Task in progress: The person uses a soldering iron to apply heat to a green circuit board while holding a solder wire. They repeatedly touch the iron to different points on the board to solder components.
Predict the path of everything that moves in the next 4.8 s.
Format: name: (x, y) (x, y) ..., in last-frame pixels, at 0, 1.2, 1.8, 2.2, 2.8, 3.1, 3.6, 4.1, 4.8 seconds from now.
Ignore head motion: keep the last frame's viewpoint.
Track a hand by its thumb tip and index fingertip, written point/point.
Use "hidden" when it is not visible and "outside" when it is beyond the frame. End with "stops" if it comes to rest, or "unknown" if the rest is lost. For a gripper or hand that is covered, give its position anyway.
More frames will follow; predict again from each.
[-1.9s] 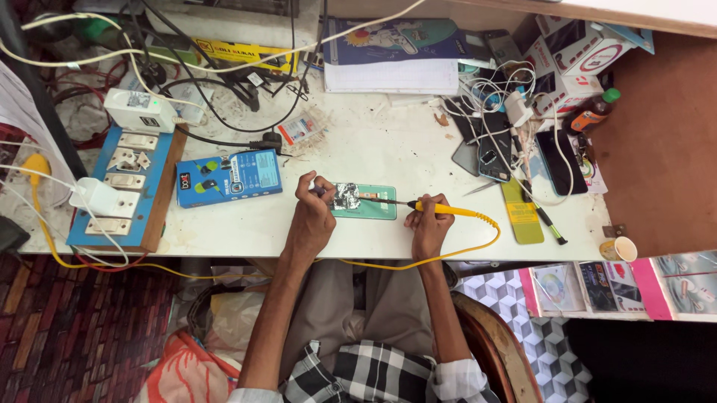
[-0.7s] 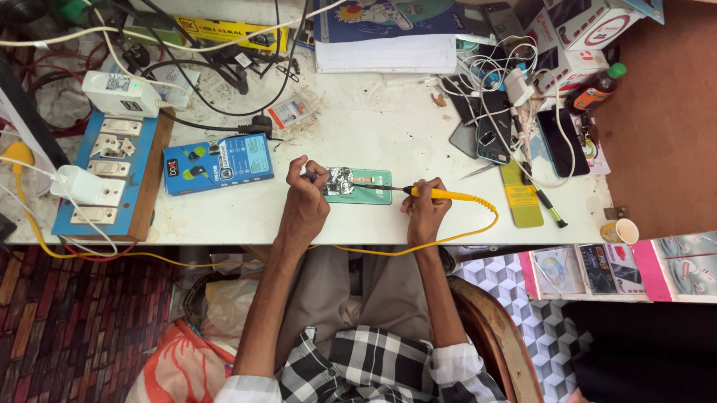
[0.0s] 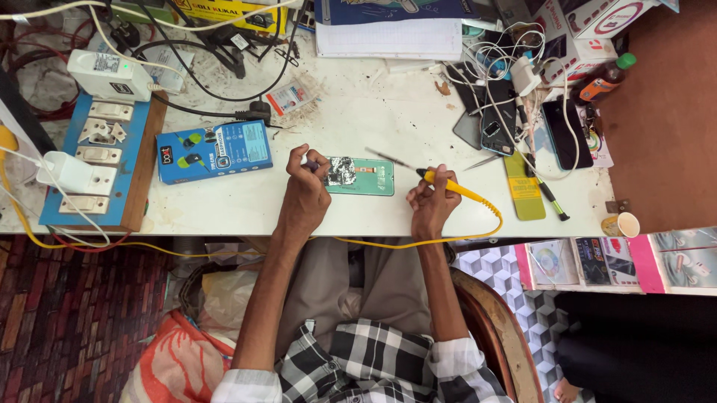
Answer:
yellow soldering iron: (437, 179) (441, 181) (431, 184) (430, 184) (433, 186) (433, 185) (428, 195) stops
small purple hand tool: (311, 166) (309, 165) (307, 165) (309, 163) (302, 161) stops
left hand: (319, 171)/(308, 147) (316, 169)/(303, 146) (315, 169)/(304, 145) (316, 170)/(305, 146) (310, 170)/(298, 144) (310, 170)/(296, 144) (310, 166)/(295, 139) stops
right hand: (444, 169)/(430, 177) (451, 171)/(434, 174) (434, 172)/(425, 180) (434, 172)/(426, 182) (437, 173)/(426, 181) (434, 171)/(422, 179) (432, 182)/(421, 191) (435, 183)/(426, 192) (432, 183)/(419, 193)

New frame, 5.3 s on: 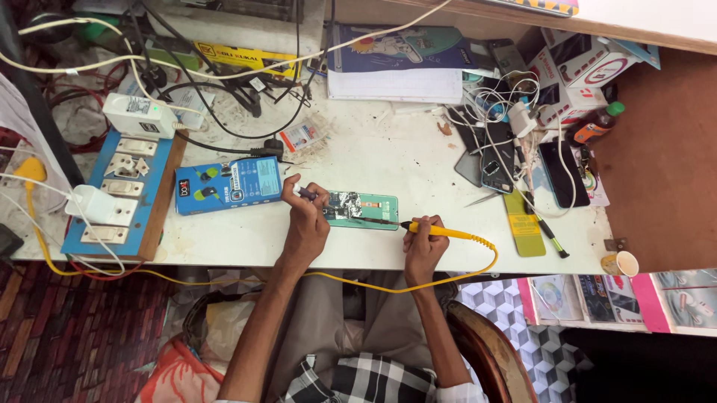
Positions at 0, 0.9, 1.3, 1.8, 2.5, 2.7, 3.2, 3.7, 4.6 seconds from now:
yellow soldering iron: (422, 228) (421, 227) (418, 228) (418, 227) (417, 231) (417, 232) (415, 233) (415, 231) (441, 215)
right hand: (425, 217)/(413, 225) (424, 215)/(413, 225) (420, 214)/(411, 224) (412, 215)/(413, 227) (411, 219)/(413, 227) (412, 220)/(413, 227) (414, 218)/(413, 231) (413, 215)/(412, 229) (443, 212)/(434, 202)

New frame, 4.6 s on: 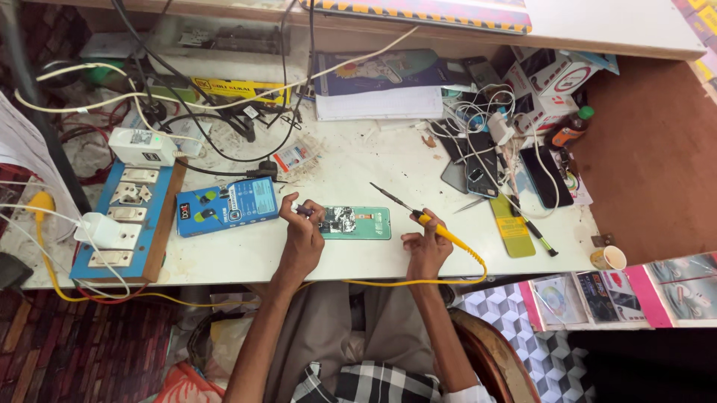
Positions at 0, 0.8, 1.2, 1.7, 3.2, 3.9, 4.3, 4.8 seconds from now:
yellow soldering iron: (431, 224) (402, 236) (403, 236) (400, 233) (404, 241) stops
right hand: (433, 220)/(425, 212) (400, 224)/(400, 235) (401, 224)/(400, 235) (397, 225)/(398, 231) (397, 230)/(398, 238) stops

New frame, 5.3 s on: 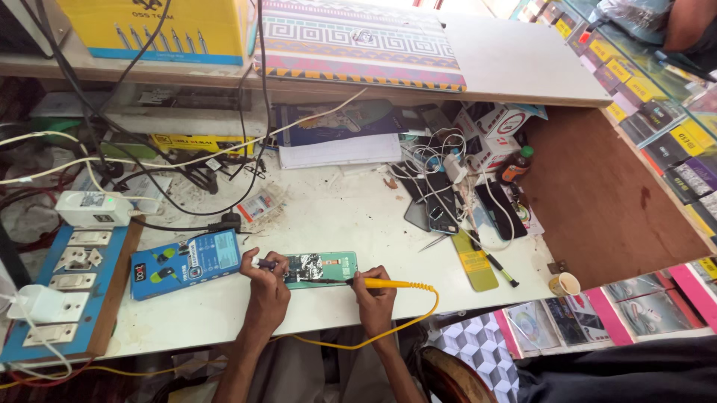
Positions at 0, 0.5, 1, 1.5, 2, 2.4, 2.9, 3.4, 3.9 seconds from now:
yellow soldering iron: (366, 282) (368, 282) (369, 283) (369, 282) (379, 278) (384, 295) (401, 270) (402, 280) (398, 272)
small purple hand tool: (267, 264) (266, 262) (270, 264) (275, 267) (267, 270) (268, 290) (272, 274) stops
left hand: (278, 268)/(265, 251) (281, 263)/(266, 251) (277, 273)/(266, 253) (283, 274)/(271, 257) (277, 270)/(263, 255) (280, 272)/(267, 259) (282, 278)/(268, 263) (287, 278)/(273, 265) (286, 278)/(274, 265)
right hand: (357, 272)/(362, 281) (358, 273)/(363, 281) (360, 272)/(363, 281) (360, 274)/(363, 282) (373, 273)/(377, 268) (377, 281)/(384, 277) (391, 265)/(396, 267) (390, 262)/(394, 272) (390, 261)/(388, 252)

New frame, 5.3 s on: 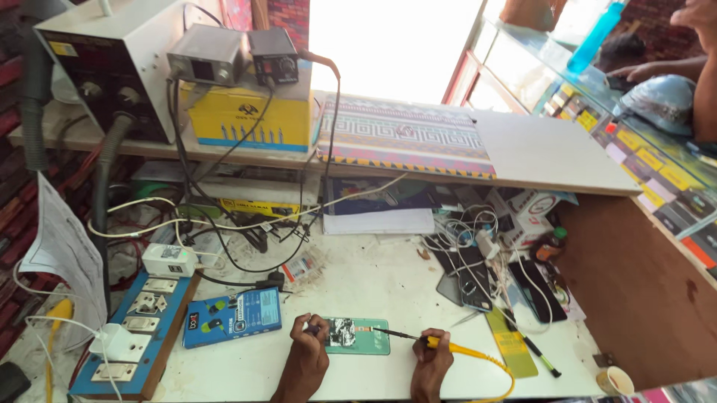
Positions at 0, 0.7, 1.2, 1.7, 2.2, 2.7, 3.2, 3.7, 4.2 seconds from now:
yellow soldering iron: (438, 343) (433, 330) (406, 338) (399, 338) (397, 342) (405, 342) (408, 342) (415, 337) (410, 344)
left hand: (320, 336)/(311, 320) (315, 338)/(305, 314) stops
right hand: (451, 335)/(427, 336) (430, 322)/(421, 319) (403, 330)/(398, 336) (391, 332)/(391, 336) (387, 337)/(388, 339) (396, 335)/(395, 340) (401, 336)/(398, 342) (409, 336)/(405, 330) (404, 334)/(399, 341)

